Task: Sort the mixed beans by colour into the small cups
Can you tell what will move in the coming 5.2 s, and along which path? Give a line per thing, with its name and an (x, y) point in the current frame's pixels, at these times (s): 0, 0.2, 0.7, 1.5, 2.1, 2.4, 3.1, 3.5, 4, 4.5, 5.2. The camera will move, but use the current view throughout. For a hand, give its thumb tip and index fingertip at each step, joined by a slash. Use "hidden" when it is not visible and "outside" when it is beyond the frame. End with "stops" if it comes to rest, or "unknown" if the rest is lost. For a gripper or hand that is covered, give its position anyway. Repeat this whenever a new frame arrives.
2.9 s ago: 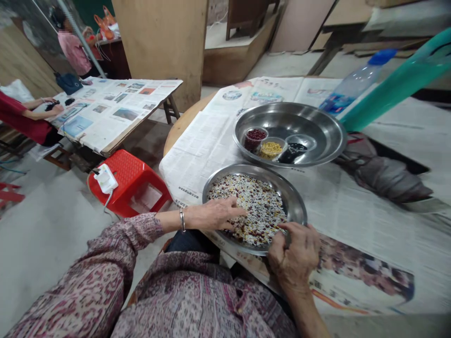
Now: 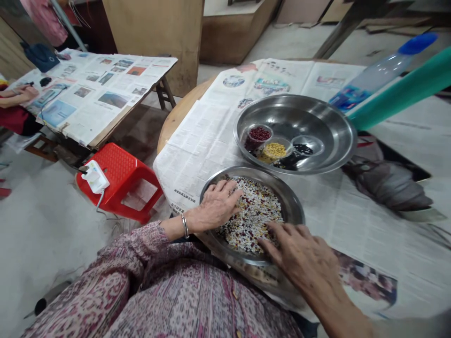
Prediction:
left hand: (242, 208)/(243, 194) (251, 224)/(252, 219) (229, 207)/(234, 207) (245, 222)/(236, 227) (243, 214)/(252, 208) (238, 213)/(242, 215) (235, 214)/(242, 214) (235, 212)/(244, 215) (236, 210)/(242, 214) (236, 209)/(248, 211) (237, 210)/(246, 212)
right hand: (263, 232)/(267, 228) (254, 237)/(247, 230) (263, 217)/(263, 212) (261, 210)/(257, 211) (252, 213)/(246, 208) (254, 207)/(251, 203) (262, 203)/(258, 197) (252, 207)/(253, 206) (251, 203)/(247, 201) (257, 210)/(253, 207) (259, 213)/(258, 213)

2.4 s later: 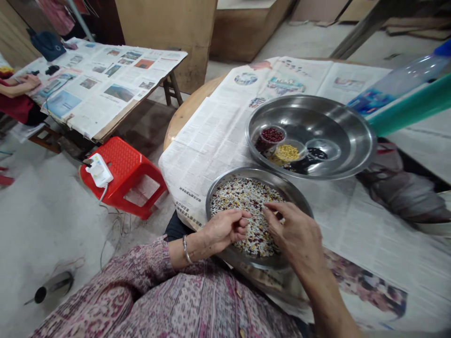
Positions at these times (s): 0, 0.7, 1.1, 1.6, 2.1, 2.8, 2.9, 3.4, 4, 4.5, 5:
left hand: (245, 215)/(249, 217) (242, 216)/(249, 217) (242, 213)/(252, 217) (242, 212)/(250, 216) (243, 211)/(255, 214) (244, 212)/(254, 214) (244, 212)/(255, 214) (246, 225)/(253, 216) (248, 219)/(257, 215) (248, 220)/(250, 216) (246, 215)/(253, 214)
right hand: (263, 210)/(258, 206) (270, 206)/(266, 200) (260, 210)/(260, 208) (258, 205)/(254, 203) (265, 213)/(261, 209) (267, 216)/(265, 216) (262, 219)/(259, 220) (266, 197)/(262, 192) (261, 215)/(257, 213) (261, 192)/(256, 192) (267, 217)/(261, 214)

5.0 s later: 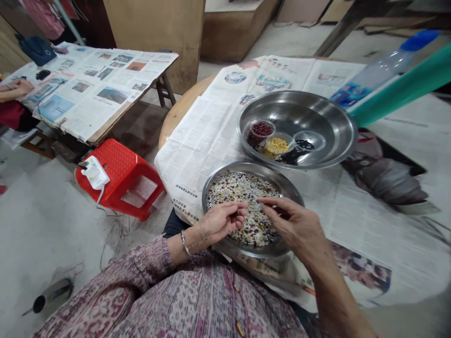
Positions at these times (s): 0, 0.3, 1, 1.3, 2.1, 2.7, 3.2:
left hand: (241, 208)/(248, 206) (237, 212)/(240, 202) (238, 214)/(246, 205) (241, 210)/(251, 207) (241, 205)/(251, 206) (234, 200)/(248, 205) (237, 202)/(252, 206)
right hand: (261, 208)/(256, 205) (257, 228)/(254, 223) (263, 221)/(262, 222) (259, 221)/(254, 219) (260, 221)/(253, 212) (243, 220)/(236, 213) (260, 215)/(258, 213)

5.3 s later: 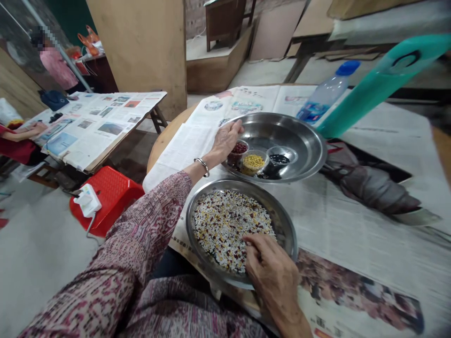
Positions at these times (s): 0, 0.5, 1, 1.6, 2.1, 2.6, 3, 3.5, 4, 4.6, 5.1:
left hand: (244, 124)/(248, 132) (242, 172)/(261, 144) (253, 170)/(263, 152) (282, 170)/(302, 143) (287, 167)/(308, 150) (254, 169)/(266, 159) (250, 167)/(269, 146) (234, 161)/(245, 148) (233, 186)/(229, 193) (206, 211)/(213, 209) (203, 217)/(209, 212)
right hand: (253, 244)/(243, 240) (255, 245)/(245, 240) (255, 245)/(245, 239) (255, 245)/(244, 240) (256, 246)/(244, 241) (255, 245)/(244, 240) (255, 246)/(244, 241) (253, 244)/(243, 241) (254, 243)/(245, 235) (227, 217)/(225, 216) (224, 222)/(222, 219)

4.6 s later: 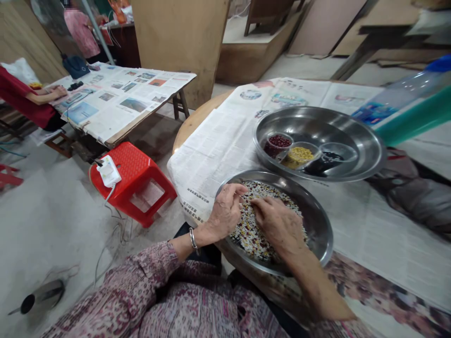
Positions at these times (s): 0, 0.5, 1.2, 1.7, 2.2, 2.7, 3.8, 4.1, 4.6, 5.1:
left hand: (238, 195)/(247, 194) (234, 200)/(242, 196) (250, 208)/(252, 203) (255, 225)/(260, 218) (238, 207)/(252, 208) (250, 215)/(259, 212) (243, 220)/(249, 217) (243, 213)/(254, 213) (252, 230)/(256, 227) (242, 211)/(258, 215)
right hand: (254, 206)/(250, 204) (252, 209)/(248, 207) (266, 211)/(264, 212) (261, 198)/(256, 196) (259, 197)/(257, 198) (267, 210)/(265, 207) (241, 195)/(240, 197) (250, 213)/(249, 215) (241, 206)/(237, 210) (267, 202)/(265, 204)

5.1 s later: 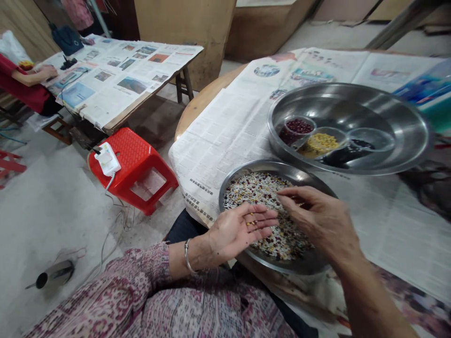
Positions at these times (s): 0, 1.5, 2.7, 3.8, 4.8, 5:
few red and yellow beans: (252, 223) (255, 220) (260, 227) hidden (249, 227) (249, 225)
left hand: (248, 204)/(266, 209) (254, 198)/(285, 202) (257, 199)/(294, 202) unknown
right hand: (277, 196)/(274, 197) (262, 229)/(261, 227) (268, 226)/(270, 227) (274, 227)/(267, 222) (341, 129)/(345, 130) (332, 150)/(331, 147)

